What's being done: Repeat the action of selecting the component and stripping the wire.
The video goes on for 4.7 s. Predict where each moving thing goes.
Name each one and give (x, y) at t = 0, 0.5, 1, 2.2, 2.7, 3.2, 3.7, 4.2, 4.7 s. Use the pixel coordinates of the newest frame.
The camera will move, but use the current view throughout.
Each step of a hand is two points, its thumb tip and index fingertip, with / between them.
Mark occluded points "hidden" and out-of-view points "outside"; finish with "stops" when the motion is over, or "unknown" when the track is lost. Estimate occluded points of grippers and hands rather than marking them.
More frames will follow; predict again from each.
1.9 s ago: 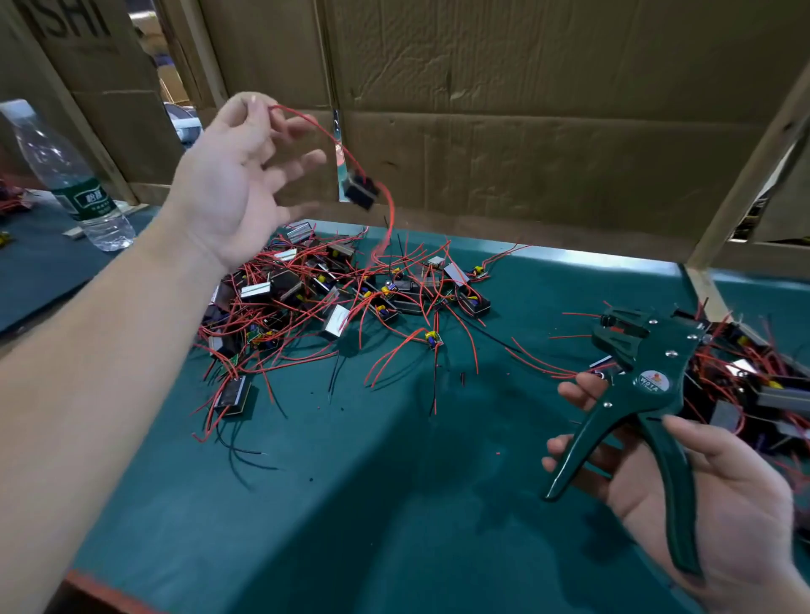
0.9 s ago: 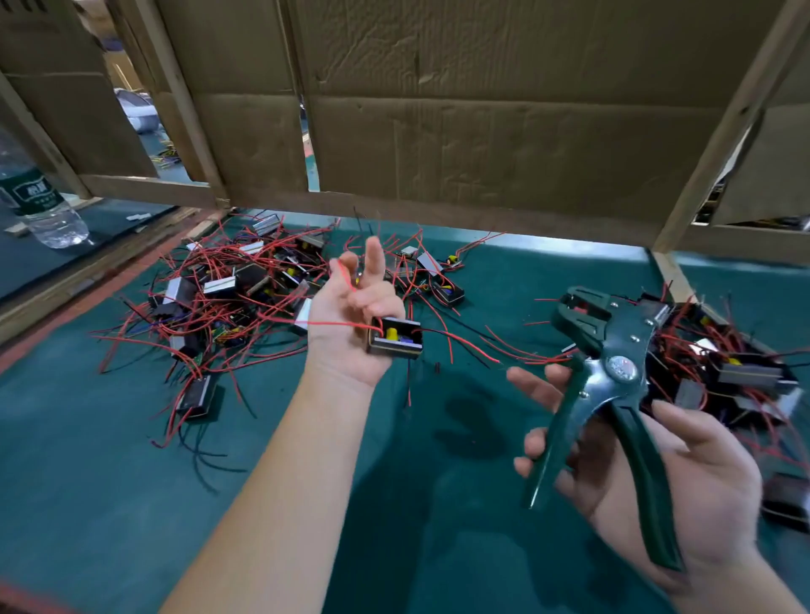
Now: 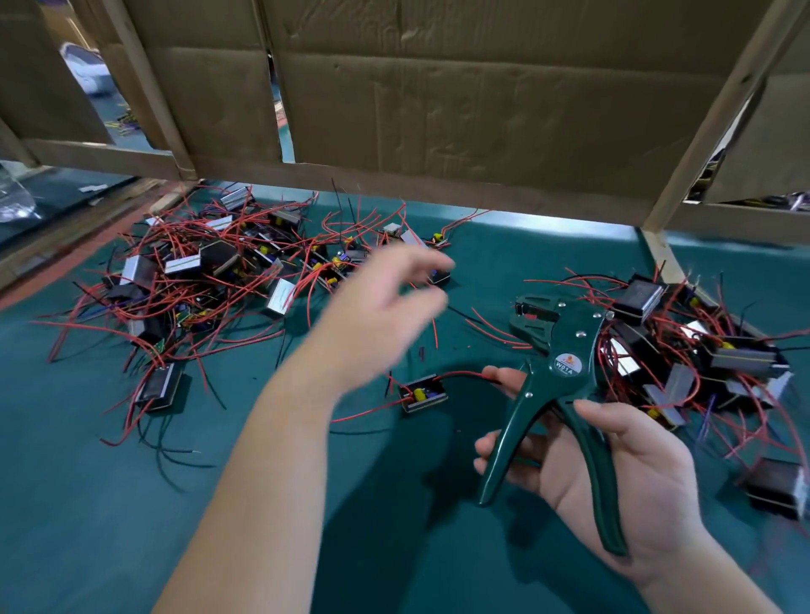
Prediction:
green wire stripper: (564, 368) (593, 358) (585, 360) (557, 391) (556, 397) (555, 402) (565, 382) (636, 363) (579, 385)
left hand: (435, 295)/(449, 266) (481, 317)/(499, 352) (509, 367)/(492, 374) (469, 327)/(465, 342) (462, 340)/(463, 351) (461, 341)/(461, 352) (457, 353)/(459, 352) (412, 338)/(421, 335) (429, 347)/(430, 384)
right hand: (588, 429)/(485, 388) (619, 417)/(508, 364) (601, 421)/(502, 369) (539, 411)/(473, 395) unknown

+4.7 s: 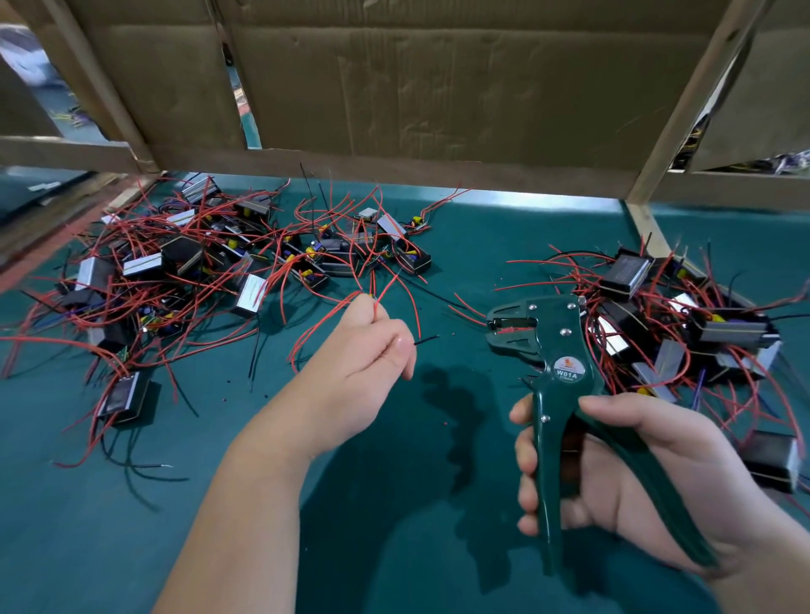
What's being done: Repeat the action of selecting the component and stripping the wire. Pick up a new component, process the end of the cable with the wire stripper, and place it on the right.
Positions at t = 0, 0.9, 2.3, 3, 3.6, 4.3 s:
green wire stripper: (566, 373) (545, 390) (618, 345) (569, 347) (574, 343) (567, 350)
left hand: (408, 340)/(411, 378) (444, 330)/(418, 368) (423, 343)/(404, 374) (480, 388)/(467, 418) (456, 378)/(441, 408) (397, 304)/(414, 298)
right hand: (591, 424)/(505, 426) (535, 443)/(488, 440) (609, 373)/(556, 382) (531, 407)/(479, 342) (555, 398)/(494, 343) (576, 415)/(484, 353)

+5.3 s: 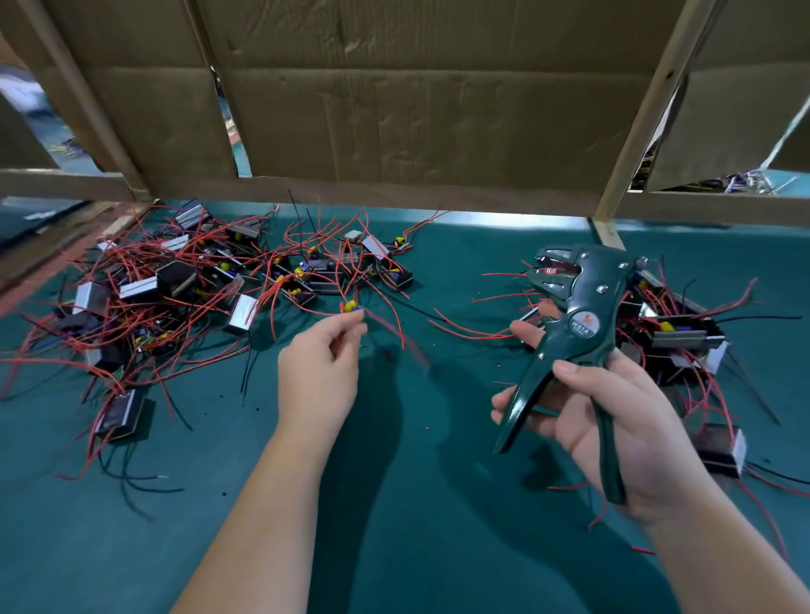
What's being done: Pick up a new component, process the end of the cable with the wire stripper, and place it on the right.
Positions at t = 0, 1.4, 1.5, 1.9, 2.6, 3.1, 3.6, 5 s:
green wire stripper: (580, 328) (541, 350) (541, 352) (544, 351) (546, 351) (541, 353) (520, 363) (523, 364)
black module with red wires: (177, 279) (156, 281) (151, 287) (140, 209) (301, 244) (399, 294) (312, 234) (318, 260)
small green circuit board with wires: hidden hidden hidden (143, 344) (143, 344) (143, 344) hidden (184, 174)
left hand: (350, 327)/(364, 312) (160, 315)/(128, 295) (155, 306)/(124, 303) (139, 215)/(111, 206) (308, 231)/(298, 249) (404, 287)/(376, 303) (257, 184)/(279, 235) (148, 167)/(152, 178)
right hand: (548, 373)/(527, 323) (529, 408)/(485, 340) (527, 409)/(484, 340) (532, 406)/(488, 343) (547, 413)/(487, 341) (537, 402)/(484, 342) (521, 422)/(472, 356) (522, 412)/(474, 355)

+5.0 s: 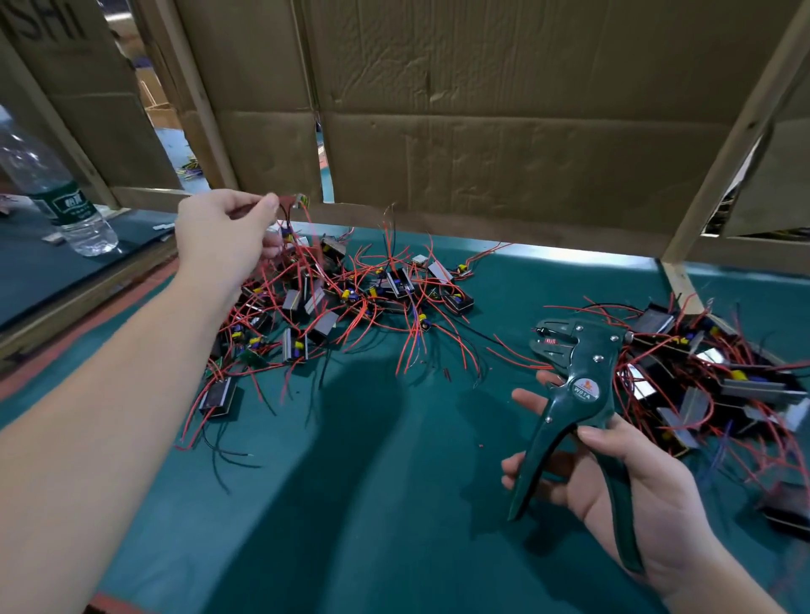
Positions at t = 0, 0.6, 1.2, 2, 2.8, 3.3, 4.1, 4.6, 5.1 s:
black module with red wires and yellow part: hidden hidden hidden hidden (371, 246) (369, 297) (367, 353) stops
black and silver wired module: (219, 395) (219, 395) (219, 395) (219, 395) (219, 395) (219, 395) (219, 395) (275, 334) (313, 397)
small green circuit board with wires: (294, 203) (272, 247) (254, 284) (254, 284) hidden hidden hidden (296, 300) (286, 374)
left hand: (270, 197)/(270, 205) (278, 110)/(272, 102) (222, 333)/(192, 336) (259, 159)/(269, 157) (356, 212)/(383, 203) (368, 266)/(367, 209) (255, 330)/(196, 322) (279, 289)/(256, 273) (282, 239)/(292, 219)

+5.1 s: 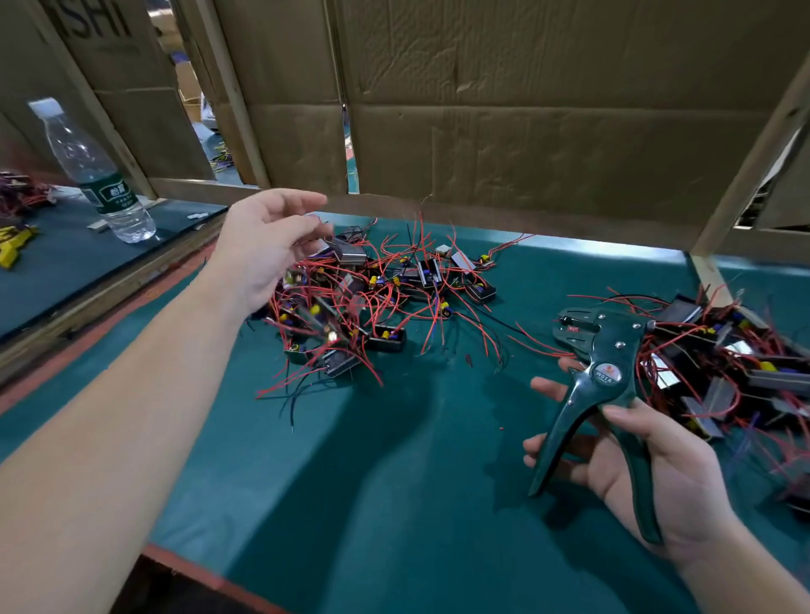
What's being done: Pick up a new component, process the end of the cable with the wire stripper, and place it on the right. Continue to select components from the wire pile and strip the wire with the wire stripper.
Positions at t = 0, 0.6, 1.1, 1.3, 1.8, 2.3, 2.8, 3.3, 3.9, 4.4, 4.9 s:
green wire stripper: (602, 379) (602, 380) (602, 380) (607, 379) (603, 378) (599, 381) (623, 371) (623, 361) (608, 365) (596, 372) (649, 350)
black and silver wired module: (339, 362) (339, 362) (339, 362) (339, 362) (339, 362) (365, 369) (437, 295) (543, 340) (599, 348) hidden hidden
left hand: (314, 225)/(324, 205) (319, 365)/(337, 313) (366, 346)/(354, 327) (357, 298)/(361, 287) (328, 313)/(292, 324) (390, 346)/(364, 350) (423, 278)/(430, 293) (506, 335)/(503, 353) (503, 286)/(516, 279) (549, 359)/(547, 363) (545, 349)/(553, 345)
right hand: (603, 417)/(555, 367) (600, 416)/(553, 366) (600, 417)/(550, 374) (605, 415)/(557, 372) (602, 414)/(553, 370) (600, 413)/(553, 374) (627, 419)/(557, 347) (603, 421)/(544, 349) (601, 425)/(532, 353) (584, 425)/(530, 369) (664, 398)/(569, 341)

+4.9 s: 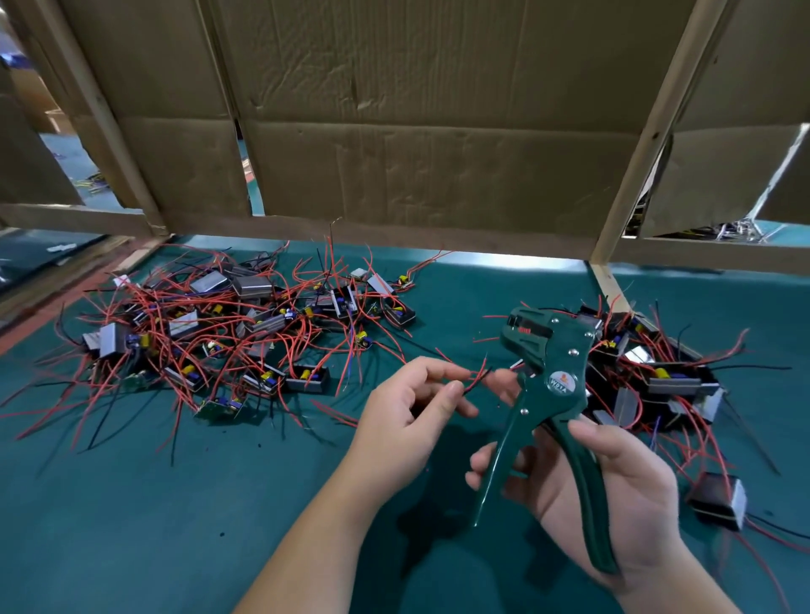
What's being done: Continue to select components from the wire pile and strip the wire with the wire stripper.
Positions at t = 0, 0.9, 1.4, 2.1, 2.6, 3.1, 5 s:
green wire stripper: (557, 387) (540, 402) (532, 412) (519, 427) (517, 432) (517, 434) hidden
black and silver wired module: hidden hidden (382, 431) (385, 441) (388, 445) (386, 447) hidden
left hand: (461, 384)/(470, 378) (479, 386)/(464, 406) (412, 349)/(420, 365) (422, 359)/(425, 378) (429, 367)/(433, 383) (428, 368)/(431, 384) (427, 384)/(447, 409)
right hand: (574, 448)/(482, 378) (525, 461)/(477, 394) unknown

